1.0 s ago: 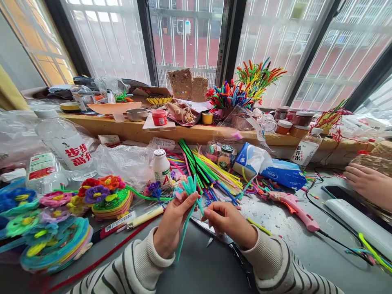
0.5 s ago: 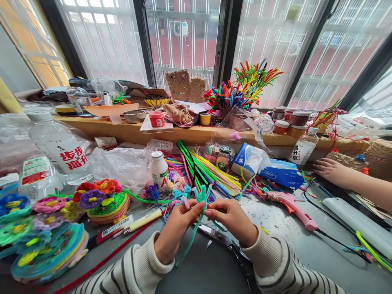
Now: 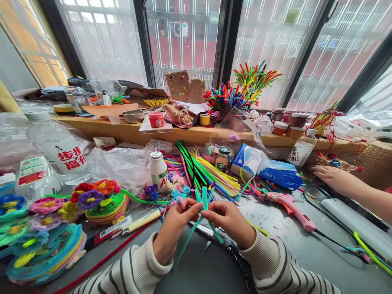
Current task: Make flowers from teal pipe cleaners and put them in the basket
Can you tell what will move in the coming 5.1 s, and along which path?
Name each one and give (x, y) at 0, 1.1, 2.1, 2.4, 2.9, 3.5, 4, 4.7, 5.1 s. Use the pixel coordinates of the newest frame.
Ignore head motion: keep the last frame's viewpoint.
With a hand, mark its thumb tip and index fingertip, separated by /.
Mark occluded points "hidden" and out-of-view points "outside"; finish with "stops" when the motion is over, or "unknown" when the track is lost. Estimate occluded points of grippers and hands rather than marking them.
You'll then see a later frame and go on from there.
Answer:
teal pipe cleaner bunch: (204, 210) (208, 207) (217, 194) (214, 199) (211, 230) (215, 236) (216, 229) (213, 215) (207, 218)
small light blue pipe cleaner flower: hidden hidden hidden hidden hidden hidden hidden (184, 167) (209, 203)
left hand: (202, 206)/(198, 212) (196, 199)/(200, 204) (205, 212)/(205, 217) (200, 203)/(203, 200) (212, 223)/(203, 226) (169, 193)/(166, 195) (171, 191)/(160, 198) (171, 185)/(169, 188) (196, 210)/(199, 208)
right hand: (202, 214)/(210, 222) (208, 206)/(215, 216) (220, 190)/(222, 198) (214, 198)/(220, 206) (210, 235)/(218, 239) (219, 242)/(224, 243) (217, 233)/(223, 236) (212, 217)/(217, 225) (206, 210)/(201, 211)

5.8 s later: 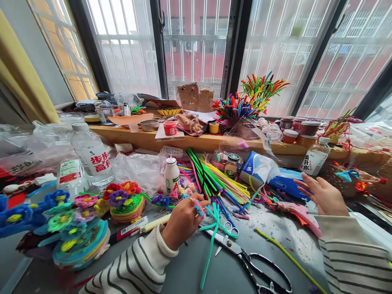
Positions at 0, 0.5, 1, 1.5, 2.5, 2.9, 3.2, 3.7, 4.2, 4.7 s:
small light blue pipe cleaner flower: (199, 202) (187, 198) (188, 200) hidden hidden hidden hidden hidden hidden hidden
yellow pipe cleaner: (290, 257) (257, 227) hidden hidden hidden hidden hidden hidden hidden hidden
left hand: (203, 212)/(210, 205) (200, 218)/(203, 219) (204, 225)/(204, 225) (206, 220)/(209, 221) (215, 216)/(212, 220) (216, 219)/(207, 226) (220, 229)/(215, 227) (220, 228)/(213, 225) (218, 225)/(212, 225) (218, 226)/(214, 230)
right hand: (299, 174)/(304, 169) (233, 210)/(231, 210) (222, 229)/(222, 225) (222, 216)/(221, 222) (217, 221)/(219, 227) (216, 220)/(221, 225) stops

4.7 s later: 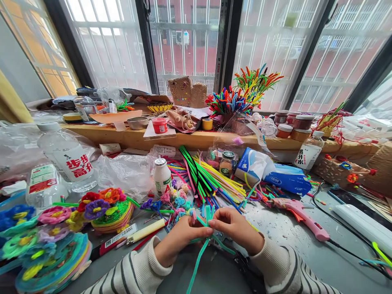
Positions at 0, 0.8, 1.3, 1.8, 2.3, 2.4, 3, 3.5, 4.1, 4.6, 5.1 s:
teal pipe cleaner bunch: (208, 227) (209, 220) (208, 219) (209, 221) (204, 218) (202, 217) (197, 210) (196, 209) (196, 206) (207, 216) (208, 219)
left hand: (213, 231)/(209, 234) (213, 218)/(209, 223) (213, 217)/(211, 221) (214, 219)/(212, 223) (207, 212)/(205, 215) (206, 213)/(205, 215) (199, 207)/(195, 206) (196, 206)/(192, 205) (197, 203)/(196, 204) (202, 207)/(201, 210) (206, 212)/(205, 213)
right hand: (209, 222)/(215, 227) (218, 215)/(221, 219) (215, 213)/(219, 219) (212, 215)/(217, 220) (208, 216)/(212, 224) (207, 219)/(212, 226) (209, 219)/(211, 227) (210, 222)/(214, 226) (217, 206)/(219, 213) (211, 220)/(212, 217) (210, 222)/(211, 225)

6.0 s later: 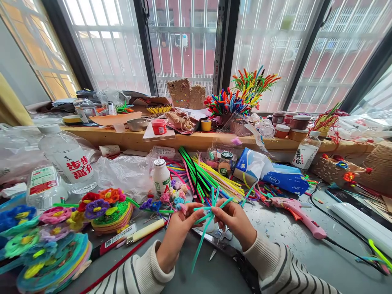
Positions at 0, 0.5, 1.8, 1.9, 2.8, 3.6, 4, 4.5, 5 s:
teal pipe cleaner bunch: (212, 212) (216, 210) (210, 220) (210, 219) (210, 220) (212, 233) stops
left hand: (204, 210)/(204, 208) (212, 223)/(208, 211) (207, 216)/(206, 218) (208, 216)/(207, 218) (208, 219)/(209, 216) (214, 233)/(215, 229) (215, 235)/(217, 233) (214, 230)/(214, 234) (213, 232)/(213, 237)
right hand: (214, 208)/(217, 212) (217, 207)/(218, 212) (210, 220)/(213, 222) (211, 218)/(213, 222) (215, 209)/(218, 217) (215, 212)/(218, 220) (213, 212)/(214, 222) (217, 207)/(216, 218) (217, 206)/(215, 218)

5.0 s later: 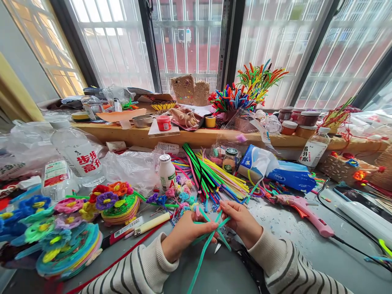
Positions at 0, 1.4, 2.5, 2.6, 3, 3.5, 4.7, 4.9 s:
teal pipe cleaner bunch: (215, 227) (209, 205) (216, 213) (215, 213) (216, 214) (216, 218) (215, 225) (217, 224)
left hand: (218, 226)/(218, 231) (202, 201)/(205, 206) (213, 216)/(218, 214) (214, 219)/(219, 216) (211, 217)/(216, 216) (216, 221)/(219, 215) (218, 228)/(215, 225) (219, 228)/(214, 225)
right hand: (221, 201)/(219, 212) (220, 205)/(222, 210) (217, 214)/(216, 214) (217, 215)/(215, 214) (216, 217)/(210, 215) (215, 219)/(213, 221) (213, 221)/(215, 221) (215, 217)/(220, 218)

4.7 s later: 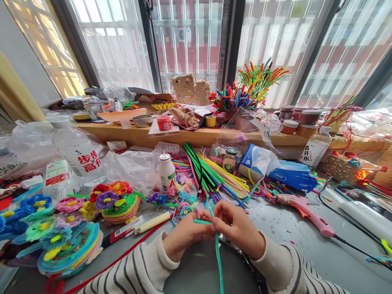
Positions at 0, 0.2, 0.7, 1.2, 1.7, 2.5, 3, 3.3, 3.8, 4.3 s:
teal pipe cleaner bunch: (215, 224) (216, 224) (213, 216) (214, 218) (217, 227) (214, 214) (216, 214) (217, 212) (219, 209) (223, 208)
left hand: (218, 227)/(214, 224) (218, 227)/(214, 225) (213, 217)/(210, 218) (215, 218)/(212, 218) (218, 228)/(216, 233) (212, 212)/(212, 218) (215, 219)/(212, 214) (213, 213)/(211, 211) (212, 213)/(214, 218) (204, 203)/(204, 195)
right hand: (213, 220)/(215, 220) (215, 217)/(220, 217) (222, 203)/(224, 207) (221, 204)/(222, 205) (216, 212)/(220, 200) (216, 210)/(222, 213) (216, 213)/(220, 214) (218, 210)/(224, 217) (219, 206)/(226, 215) (221, 204)/(227, 212)

